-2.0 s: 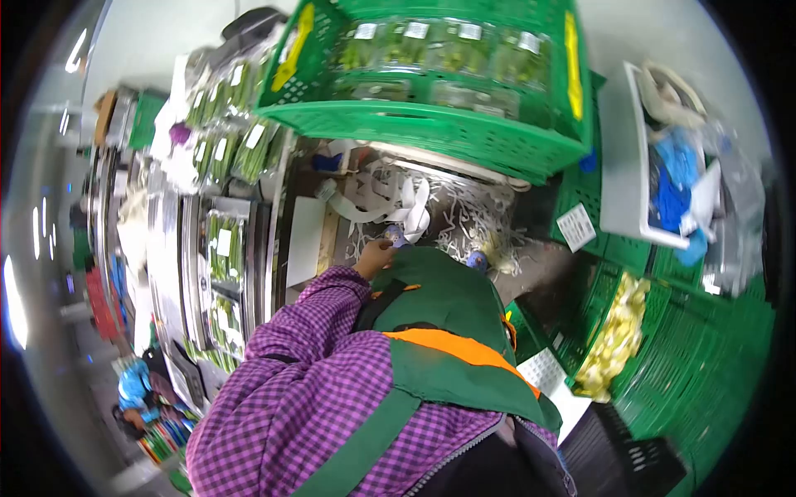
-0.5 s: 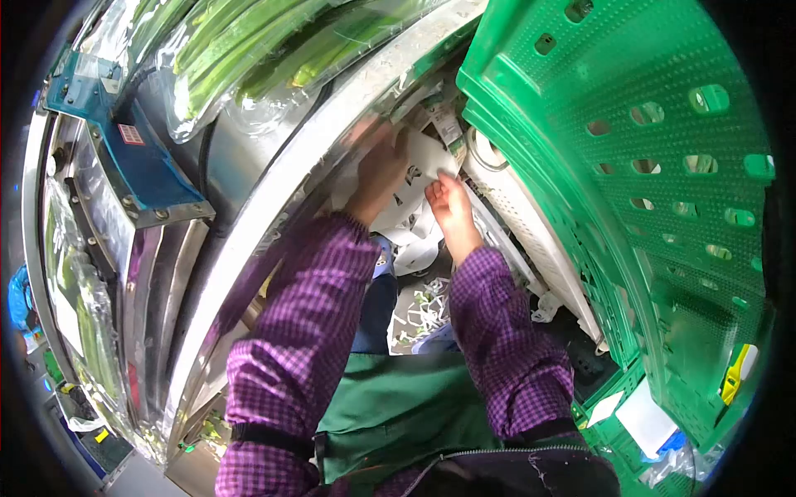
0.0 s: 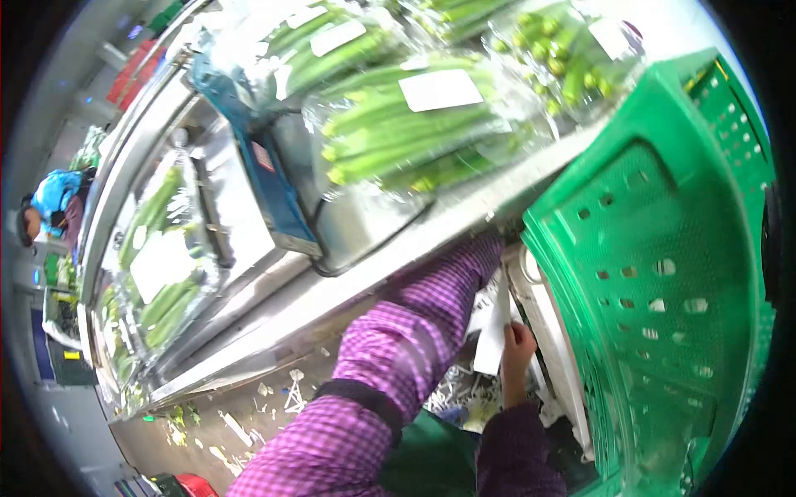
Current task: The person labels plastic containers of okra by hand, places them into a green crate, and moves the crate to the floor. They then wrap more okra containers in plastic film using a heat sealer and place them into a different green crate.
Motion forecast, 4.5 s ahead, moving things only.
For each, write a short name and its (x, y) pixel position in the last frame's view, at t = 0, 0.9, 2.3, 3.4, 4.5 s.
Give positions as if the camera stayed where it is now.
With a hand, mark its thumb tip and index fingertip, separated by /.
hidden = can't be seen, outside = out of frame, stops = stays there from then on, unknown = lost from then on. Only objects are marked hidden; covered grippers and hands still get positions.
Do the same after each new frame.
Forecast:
strip of sticker labels: (494, 329) (501, 288) outside (351, 494) (503, 414)
left hand: (537, 207)/(532, 194) (501, 265)/(493, 266) (311, 470)/(302, 432) outside/(303, 462) (442, 279)/(424, 272)
right hand: (509, 329)/(510, 325) (455, 361)/(456, 342) outside outside/(457, 462) (520, 419)/(531, 396)

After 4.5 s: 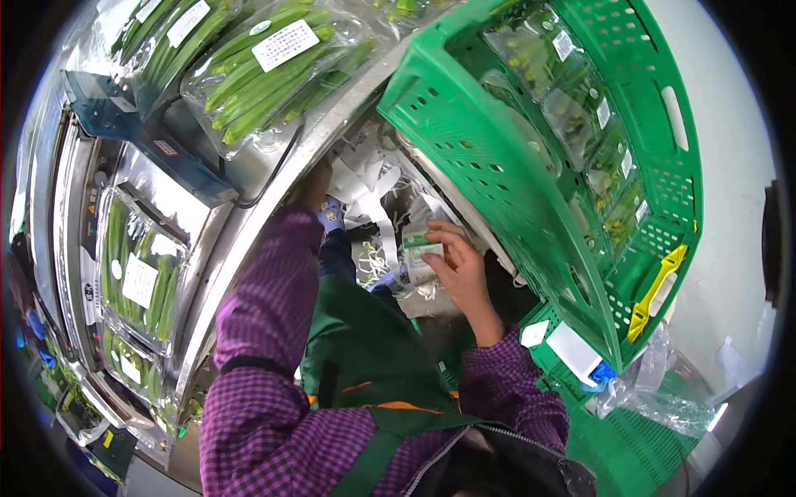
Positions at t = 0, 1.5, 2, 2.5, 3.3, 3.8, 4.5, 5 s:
strip of sticker labels: (420, 258) (415, 251) (491, 292) (495, 265) (398, 254) (484, 374) (481, 288) (517, 301)
green and white sticker label: hidden hidden hidden hidden (608, 164) (492, 123) (498, 126) (498, 126)
left hand: (336, 165)/(320, 164) (439, 280)/(435, 243) (465, 275)/(476, 277) (468, 268)/(482, 278) (321, 211)/(358, 194) (480, 405)/(483, 375) (470, 263)/(486, 262) (503, 268)/(507, 277)
right hand: (427, 259)/(428, 239) (447, 273)/(451, 235) (504, 326)/(508, 310) (528, 313)/(534, 301) (654, 178)/(647, 165) (512, 122)/(521, 107) (527, 365)/(525, 344) (537, 365)/(544, 353)

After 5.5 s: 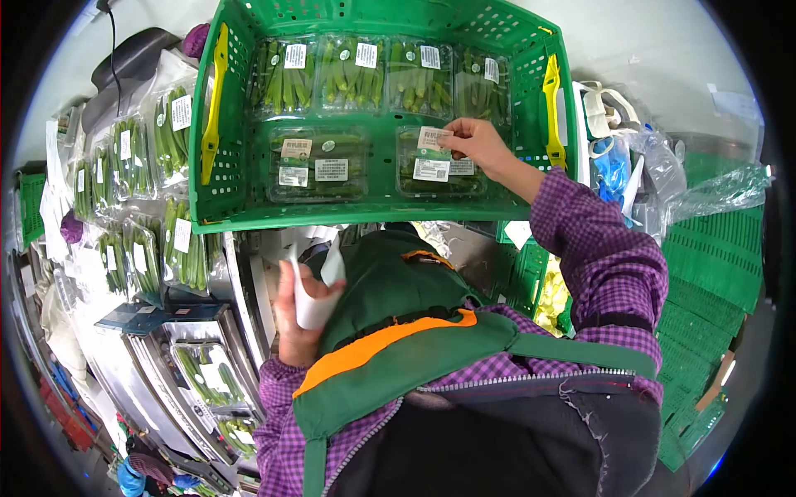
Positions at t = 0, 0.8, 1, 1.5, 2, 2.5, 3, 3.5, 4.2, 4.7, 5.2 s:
strip of sticker labels: (313, 292) (316, 274) (312, 273) (326, 285) (371, 285) (364, 269) (348, 282) (350, 312) (367, 278) (358, 297) (365, 310)
green and white sticker label: hidden hidden hidden (437, 129) (480, 95) (484, 94) stops
left hand: (277, 263)/(303, 271) (295, 262)/(322, 255) (293, 263)/(322, 254) (269, 281)/(288, 263) (338, 277)/(368, 278) (364, 292)/(368, 286) (322, 303)/(328, 277) (319, 318)/(334, 301) (353, 287)/(363, 277) (310, 317)/(316, 291) (343, 321)/(373, 306)
right hand: (440, 140)/(441, 137) (369, 268)/(339, 232) (352, 297)/(334, 287) (453, 120)/(444, 115) (476, 91)/(471, 82) (487, 106)/(492, 100) (397, 302)/(387, 300) (417, 70)/(410, 65) (418, 105)/(410, 102) (405, 268)/(393, 264) (338, 81)/(326, 72)

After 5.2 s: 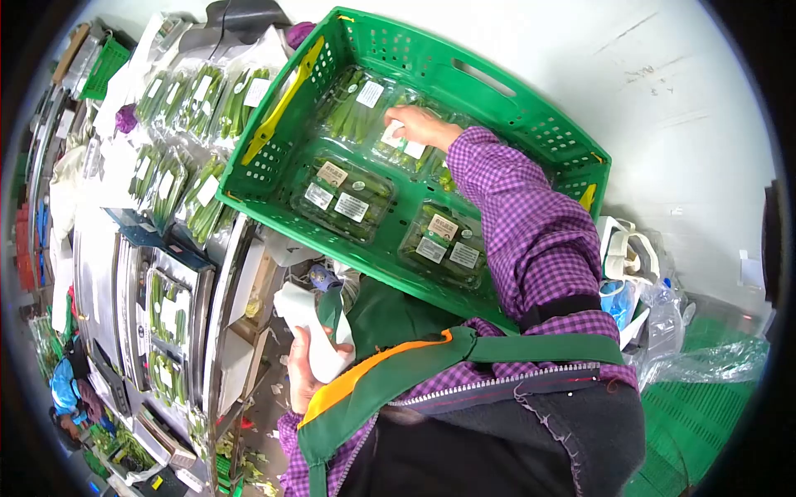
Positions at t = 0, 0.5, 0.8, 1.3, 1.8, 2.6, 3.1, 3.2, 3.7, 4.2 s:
strip of sticker labels: (313, 333) (312, 308) (291, 306) (280, 302) (298, 300) (266, 365) (229, 389) (217, 383) (190, 411) (202, 402)
green and white sticker label: hidden hidden hidden (331, 178) (348, 113) hidden hidden hidden hidden hidden
green and white sticker label: hidden hidden hidden hidden hidden hidden hidden (219, 375) (165, 330) (165, 330)
left hand: (291, 331)/(322, 334) (301, 313)/(316, 305) (274, 304)/(295, 288) (240, 308)/(255, 292) (279, 310)/(315, 305) (264, 360)/(277, 340) (224, 383)/(228, 370) (207, 393)/(210, 381) (188, 414)/(199, 405) (196, 398)/(205, 386)
right hand: (393, 134)/(387, 121) (367, 203)/(360, 195) (326, 321)/(313, 313) (322, 151)/(318, 146) (350, 115)/(340, 99) (289, 365)/(274, 368) (232, 386)/(227, 386) (196, 373)/(194, 371) (156, 335)/(144, 324) (208, 404)/(201, 402)

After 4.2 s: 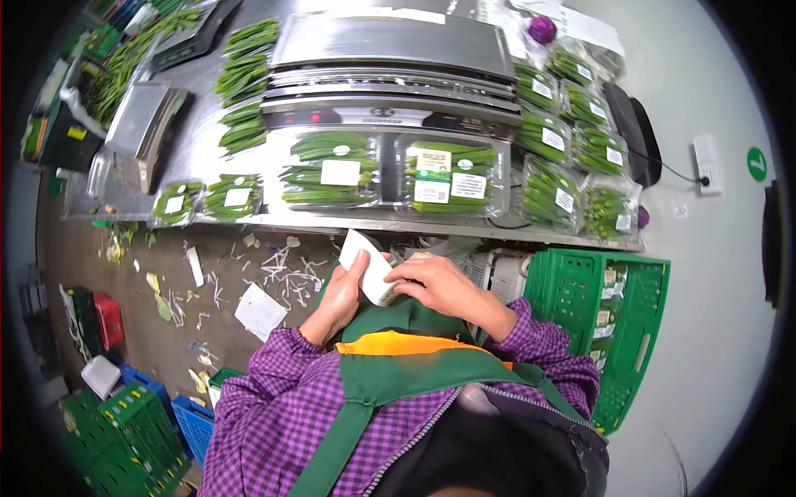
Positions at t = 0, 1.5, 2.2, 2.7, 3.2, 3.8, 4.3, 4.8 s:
strip of sticker labels: (371, 270) (284, 260) (242, 265) (222, 298) (225, 301) (193, 285) (168, 252) (191, 235)
green and white sticker label: hidden hidden (219, 217) (215, 197) (218, 191) (218, 191) (218, 191) (233, 196)
left hand: (363, 252)/(385, 258) (286, 251)/(309, 255) (213, 261)/(228, 255) (213, 308)/(235, 304) (217, 293)/(234, 285) (179, 271)/(187, 262) (160, 243)/(168, 233) (160, 219)/(171, 215)
right hand: (400, 294)/(389, 279) (304, 266)/(297, 238) (211, 193)/(213, 190) (209, 194)/(210, 177) (233, 308)/(229, 303) (151, 196)/(156, 192) (157, 199)/(158, 187) (238, 198)/(268, 178)

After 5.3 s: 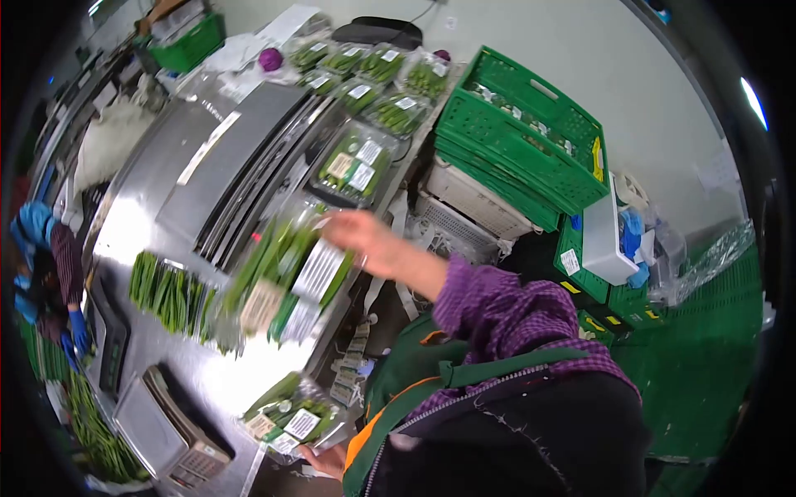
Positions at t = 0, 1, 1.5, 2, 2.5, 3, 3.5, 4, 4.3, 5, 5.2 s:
strip of sticker labels: (348, 367) (488, 172) (500, 129) (459, 172) (412, 237) (349, 296) (379, 269) (471, 187) (501, 157) (515, 147) (517, 148)
clear okra container: (289, 280) (468, 116) (477, 110) stops
clear okra container: (294, 416) (479, 171) (490, 119) (507, 138) (504, 114) (505, 120) (506, 125) stops
clear okra container: (354, 165) (354, 165) (354, 165) (354, 165) (354, 165) (353, 169) (492, 72) (535, 156) (528, 161) (542, 143) (542, 143)
clear okra container: (301, 248) (301, 248) (301, 248) (301, 248) (301, 248) (297, 255) (323, 232) (428, 148) (470, 127) (567, 139) (568, 169)
green and white sticker label: (350, 171) (350, 171) (350, 171) (350, 171) (350, 171) (350, 171) (496, 85) (534, 165) (526, 172) (546, 144) (546, 144)
green and white sticker label: (295, 258) (295, 258) (295, 258) (295, 258) (295, 258) (288, 267) (318, 242) (427, 152) (465, 126) (569, 141) (571, 172)
green and white sticker label: (279, 313) (467, 119) stops
green and white sticker label: (272, 435) (457, 163) (478, 104) (512, 127) hidden hidden hidden (504, 137) stops
left hand: (303, 448)/(296, 431) (485, 159)/(471, 163) (499, 118)/(486, 124) (448, 165)/(438, 164) (383, 246)/(375, 252) (309, 300)/(304, 306) (342, 267)/(338, 266) (446, 167)/(445, 167) (482, 137)/(480, 139) (506, 130)/(513, 144) (518, 138)/(522, 161)
right hand: (326, 242)/(314, 234) (479, 97)/(475, 100) (528, 95)/(511, 94) (518, 110)/(513, 114) (498, 94)/(494, 90) (390, 141)/(386, 147) (523, 67)/(510, 68) (551, 139)/(547, 146) (544, 144)/(545, 153) (586, 134)/(583, 134) (584, 160)/(582, 160)

